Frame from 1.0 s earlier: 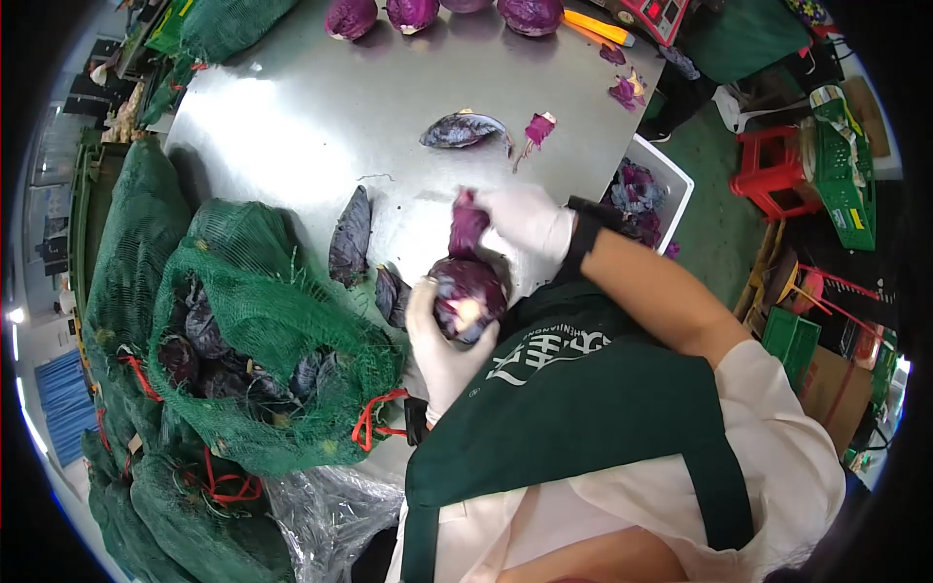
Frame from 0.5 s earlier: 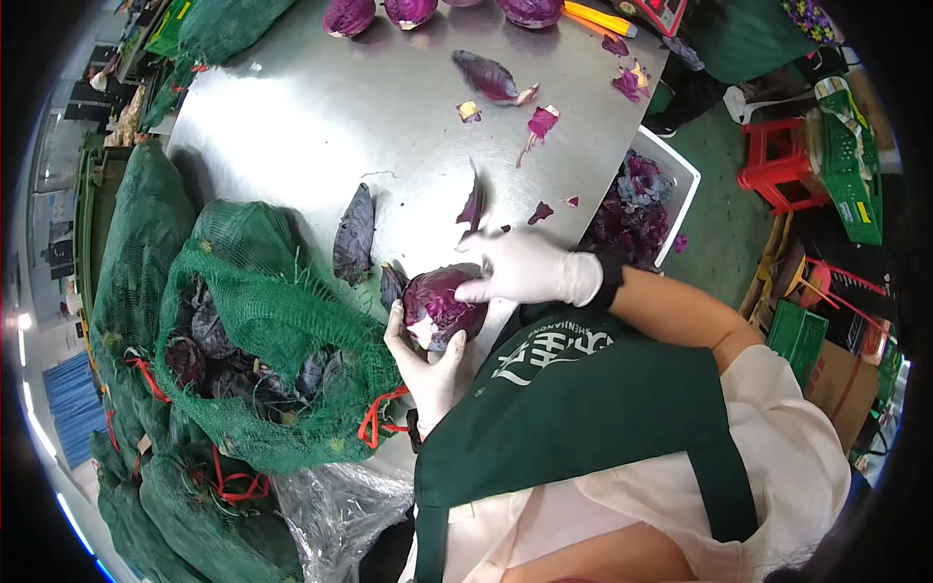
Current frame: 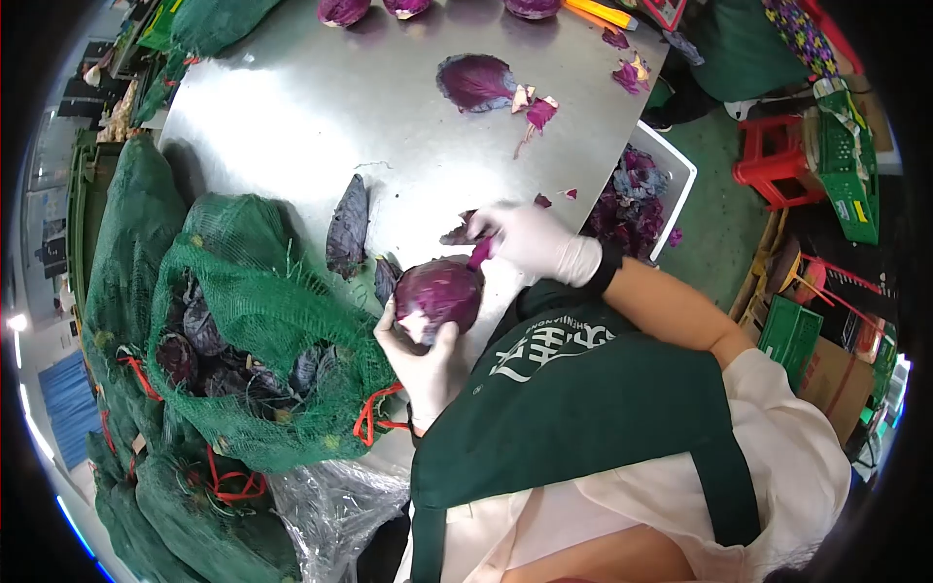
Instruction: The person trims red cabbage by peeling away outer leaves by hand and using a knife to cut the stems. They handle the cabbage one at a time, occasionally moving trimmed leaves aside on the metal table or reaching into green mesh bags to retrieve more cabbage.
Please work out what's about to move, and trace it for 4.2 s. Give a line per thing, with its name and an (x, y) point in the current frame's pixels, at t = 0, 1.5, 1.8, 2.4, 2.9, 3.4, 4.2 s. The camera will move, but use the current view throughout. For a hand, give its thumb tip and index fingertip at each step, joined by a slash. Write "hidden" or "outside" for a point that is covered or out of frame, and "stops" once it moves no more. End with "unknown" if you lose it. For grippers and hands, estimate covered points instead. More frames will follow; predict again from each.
red cabbage head: (437, 299) (440, 295) (440, 302) (449, 268) (461, 251) (463, 262) (459, 281)
small knife: hidden hidden (433, 258) (444, 232) (457, 233) (501, 165) hidden
purple cabbage leaf piece: hidden hidden hidden hidden hidden (494, 192) (527, 154)
left hand: (453, 324)/(395, 300) (452, 323)/(391, 284) (462, 326)/(391, 287) (468, 308)/(401, 254) (491, 272)/(414, 232) (488, 286)/(411, 250) (487, 312)/(428, 265)
right hand: (495, 246)/(481, 230) (490, 207)/(496, 179) (463, 287)/(458, 251) (494, 237)/(463, 204) (502, 258)/(479, 201) (518, 207)/(501, 188) (488, 237)/(491, 233)

